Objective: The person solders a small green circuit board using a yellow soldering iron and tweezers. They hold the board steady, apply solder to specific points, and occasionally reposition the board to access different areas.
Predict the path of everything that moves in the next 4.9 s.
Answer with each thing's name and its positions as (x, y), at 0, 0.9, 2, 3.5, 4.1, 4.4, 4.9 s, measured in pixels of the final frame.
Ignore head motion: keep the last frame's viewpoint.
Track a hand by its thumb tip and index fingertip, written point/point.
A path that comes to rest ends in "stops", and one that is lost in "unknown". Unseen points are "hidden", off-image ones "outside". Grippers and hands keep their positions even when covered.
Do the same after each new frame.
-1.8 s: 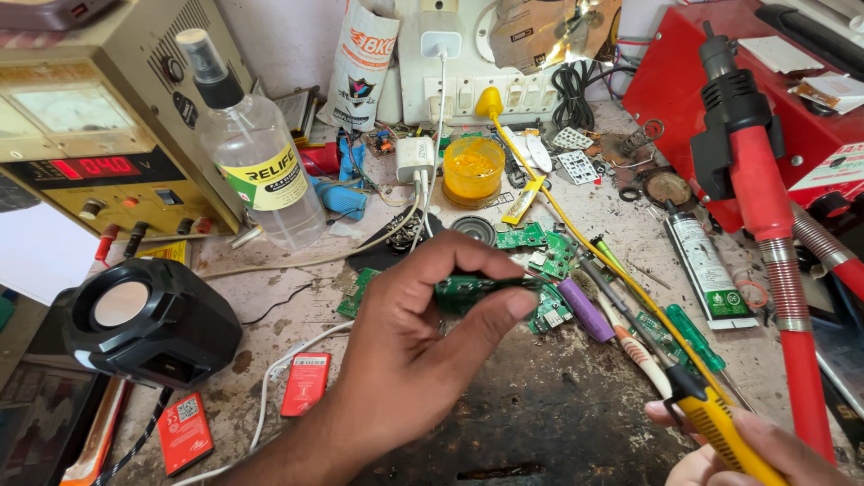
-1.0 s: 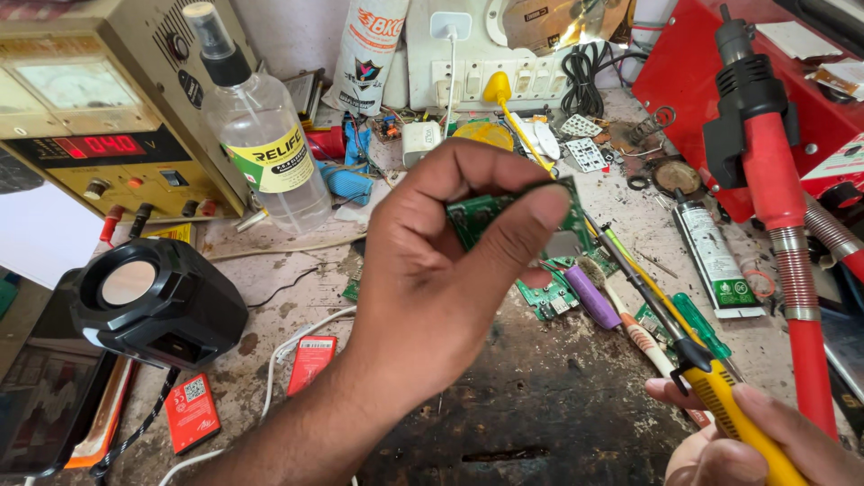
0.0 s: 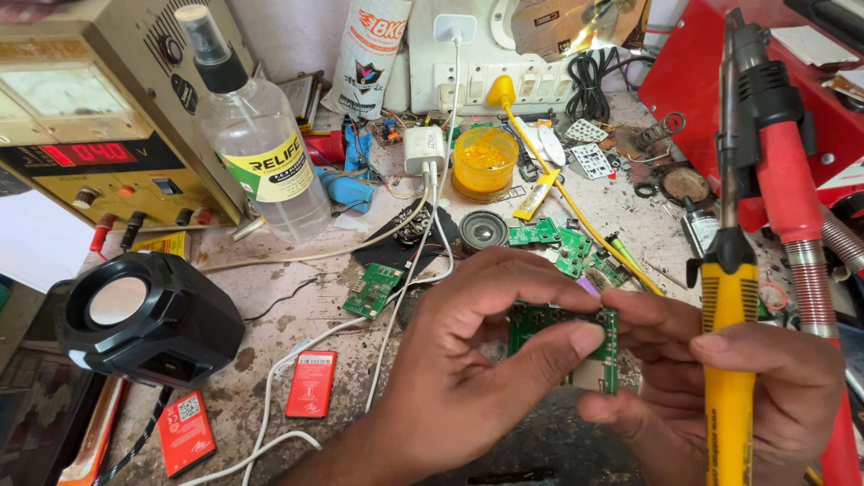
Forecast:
small green circuit board: (564, 346) (581, 353) (513, 370) stops
yellow soldering iron: (729, 290) (718, 291) (735, 345) (766, 367) outside (846, 125) (709, 344)
left hand: (593, 342)/(585, 310) (592, 343)/(586, 301) (519, 417)/(506, 347) (458, 228)/(469, 217) (444, 332)/(408, 291) (434, 350)/(398, 293) (410, 340)/(418, 277)
right hand: (606, 389)/(707, 324) (609, 395)/(704, 340) (759, 398)/(769, 337) (783, 404)/(791, 374) outside (838, 134)/(831, 133) (723, 373)/(743, 350)

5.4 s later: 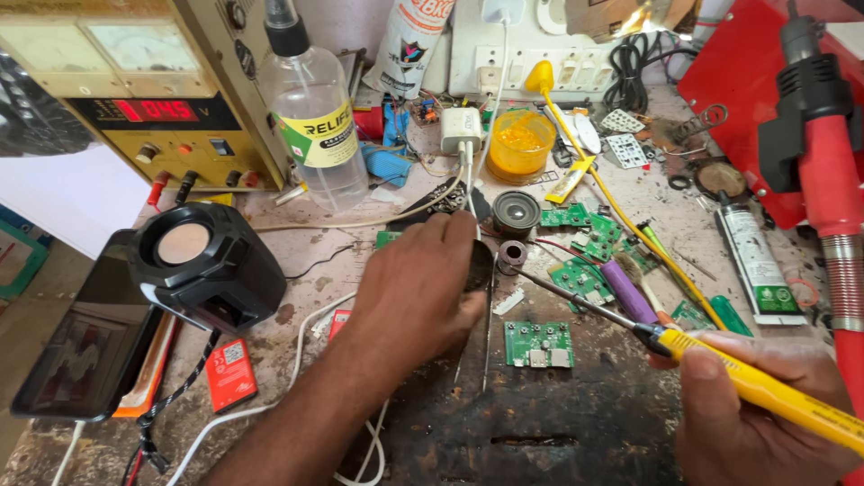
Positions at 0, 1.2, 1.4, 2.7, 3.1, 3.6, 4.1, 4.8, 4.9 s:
yellow soldering iron: (691, 351) (681, 349) (680, 348) (764, 425) (761, 422) (751, 433) (749, 444) (742, 447) (740, 446)
small round dark tin: (475, 266) (498, 266) (498, 265) (482, 269) stops
left hand: (477, 297)/(460, 236) (515, 300)/(499, 235) (513, 300)/(500, 232) (541, 377)/(529, 328) (544, 370)/(542, 317) stops
right hand: (705, 352)/(718, 346) (691, 352)/(704, 336) (691, 348)/(701, 339) (822, 444)/(814, 439) (808, 439)/(808, 435) (773, 438)/(778, 431) (764, 456)/(775, 432) (761, 453)/(773, 450) (759, 458)/(770, 445)

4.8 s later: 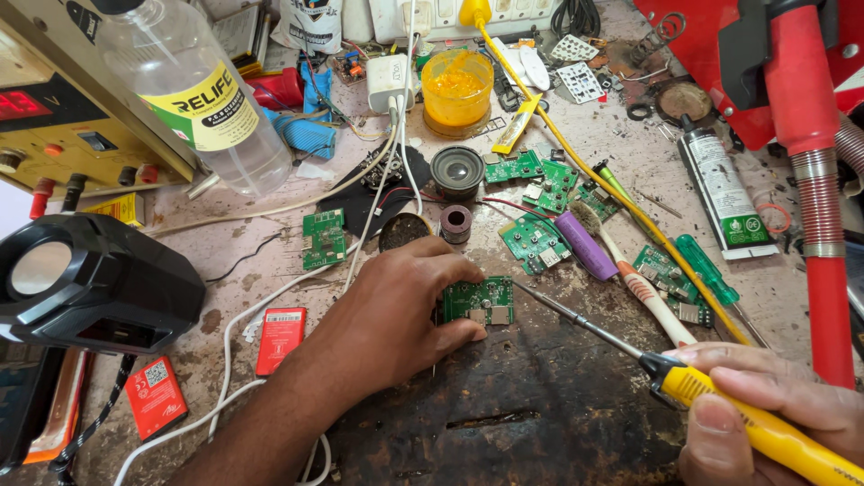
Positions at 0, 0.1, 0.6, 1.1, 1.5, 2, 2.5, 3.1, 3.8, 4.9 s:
right hand: (707, 390)/(720, 383) (705, 395)/(717, 379) (700, 392)/(713, 369) (708, 400)/(718, 383) (702, 401)/(726, 376) (696, 404)/(732, 375) (697, 401)/(724, 376) (690, 403)/(722, 377) (706, 399)/(725, 387) (699, 403)/(721, 376)

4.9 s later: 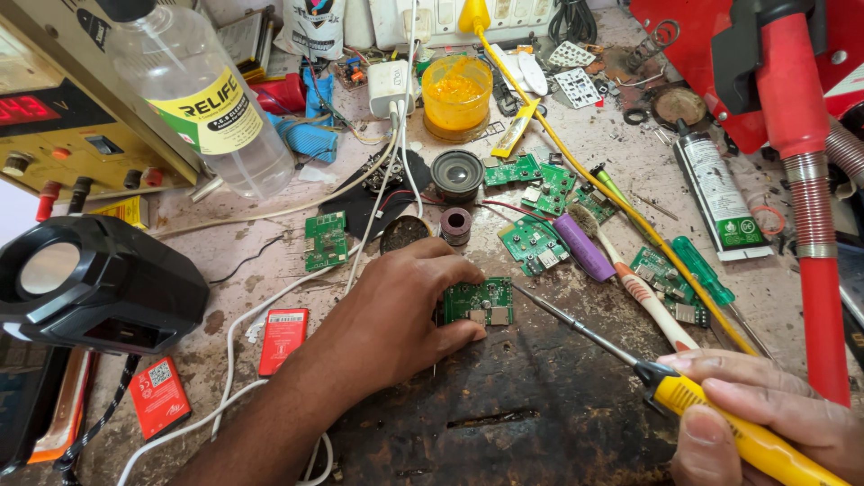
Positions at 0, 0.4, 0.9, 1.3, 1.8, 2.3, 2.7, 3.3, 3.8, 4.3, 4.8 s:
small green circuit board: (478, 302) (477, 301) (481, 294) (497, 300) (481, 307) (440, 279) (347, 182) (361, 179) (476, 266) (484, 274) (481, 276)
yellow soldering iron: (680, 396) (694, 399) (730, 373) (742, 366) (746, 362) (730, 278) (577, 289) (532, 282) (715, 409) (645, 412) (628, 406)
left hand: (480, 336)/(475, 282) (480, 336)/(475, 281) (504, 354)/(461, 273) (525, 334)/(507, 251) (486, 264)/(464, 267) (430, 312)/(420, 270) (339, 204)/(331, 163) (354, 191)/(358, 151) (450, 274)/(456, 244) (461, 280)/(458, 260) (454, 279)/(457, 262)
right hand: (698, 402)/(719, 376) (707, 401)/(720, 390) (745, 398)/(770, 382) (758, 389)/(771, 375) (783, 381)/(770, 368) (784, 307)/(743, 313) (574, 283)/(600, 269) (511, 272)/(537, 253) (723, 424)/(737, 391) (659, 414)/(686, 397) (635, 412)/(659, 384)

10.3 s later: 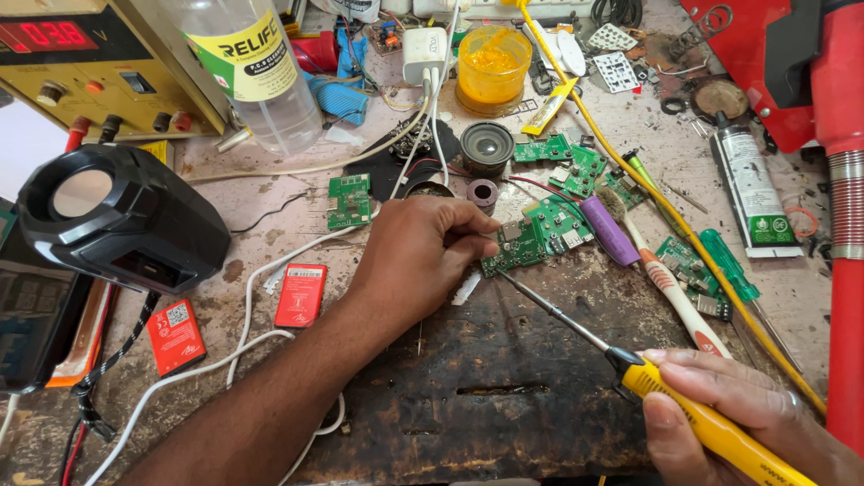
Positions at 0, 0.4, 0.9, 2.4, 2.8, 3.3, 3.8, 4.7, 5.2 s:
right hand: (659, 380)/(680, 360) (661, 393)/(685, 369) (664, 391)/(690, 371) (668, 390)/(698, 363) (663, 393)/(689, 358) (664, 389)/(691, 363) (667, 400)/(699, 376) (662, 393)/(689, 368) (666, 389)/(691, 363)

